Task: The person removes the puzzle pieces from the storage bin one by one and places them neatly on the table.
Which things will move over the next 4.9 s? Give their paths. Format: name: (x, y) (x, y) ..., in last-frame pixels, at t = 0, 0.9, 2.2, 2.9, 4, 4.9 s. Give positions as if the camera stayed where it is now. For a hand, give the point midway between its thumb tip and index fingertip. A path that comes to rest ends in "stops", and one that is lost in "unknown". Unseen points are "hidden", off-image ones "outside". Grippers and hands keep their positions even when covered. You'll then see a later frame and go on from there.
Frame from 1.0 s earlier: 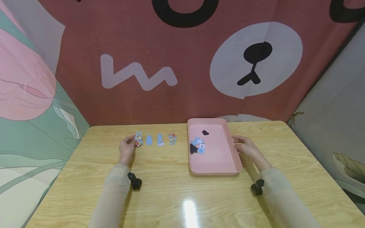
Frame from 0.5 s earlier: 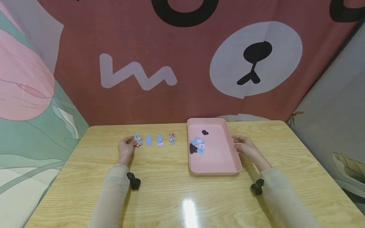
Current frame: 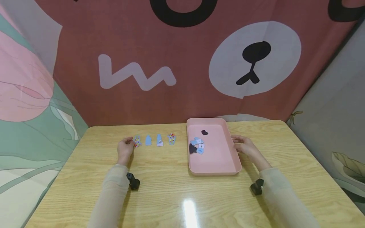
left hand: (134, 141) (165, 135) (201, 144) (200, 148) (202, 152) (206, 151)

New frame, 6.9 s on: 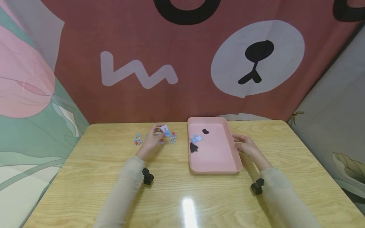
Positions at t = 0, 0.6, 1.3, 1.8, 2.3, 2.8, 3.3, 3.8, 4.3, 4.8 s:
blue and white puzzle piece with dark mark: (165, 130) (142, 131) (129, 135) (128, 137) stops
left hand: (166, 129) (140, 131) (127, 136) (126, 139) (125, 139) (124, 139) (140, 133) (168, 132) (191, 133) (202, 140)

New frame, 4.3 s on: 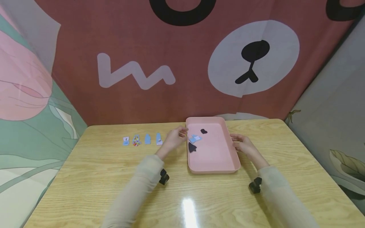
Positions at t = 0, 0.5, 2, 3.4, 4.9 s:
triangular blue puzzle piece with black back: (192, 146) (192, 146) hidden (197, 147) (172, 140)
left hand: (189, 133) (200, 140) (197, 147) (201, 146) (174, 139)

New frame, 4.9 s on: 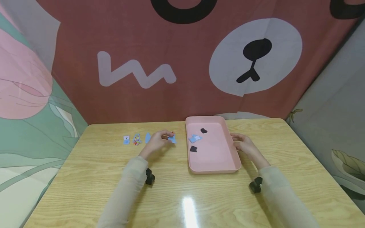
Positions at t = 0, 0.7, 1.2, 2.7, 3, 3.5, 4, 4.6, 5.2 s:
triangular blue puzzle piece with black back: (172, 139) (169, 146) (170, 148) stops
left hand: (174, 139) (169, 144) (171, 146) (178, 141) (188, 138) (201, 141) (201, 144) (198, 149) (199, 150)

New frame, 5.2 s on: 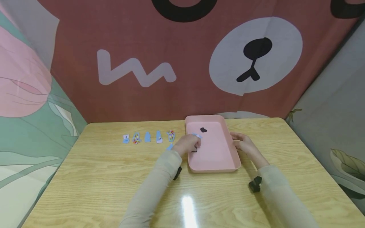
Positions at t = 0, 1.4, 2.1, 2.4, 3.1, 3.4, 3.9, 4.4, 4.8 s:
small blue puzzle piece with black back: (195, 149) (179, 138) (167, 141) (160, 145) (158, 148) stops
left hand: (199, 149) (183, 138) (165, 139) (162, 142) (160, 145) (161, 147) (163, 141) (178, 135) (191, 133)

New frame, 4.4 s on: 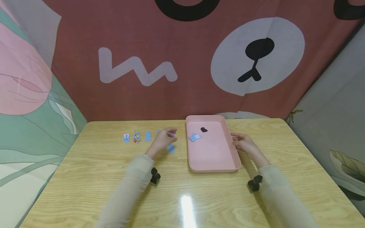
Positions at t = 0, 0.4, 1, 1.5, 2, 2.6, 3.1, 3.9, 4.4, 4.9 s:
blue puzzle piece with white corner: (196, 137) (196, 137) (196, 137) (196, 137) (199, 140) (200, 141) (200, 144) (200, 138) (195, 133) (185, 138)
left hand: (179, 134) (191, 132) (200, 136) (200, 138) (198, 141) (197, 142) (199, 143) (203, 142) (198, 133) (186, 134)

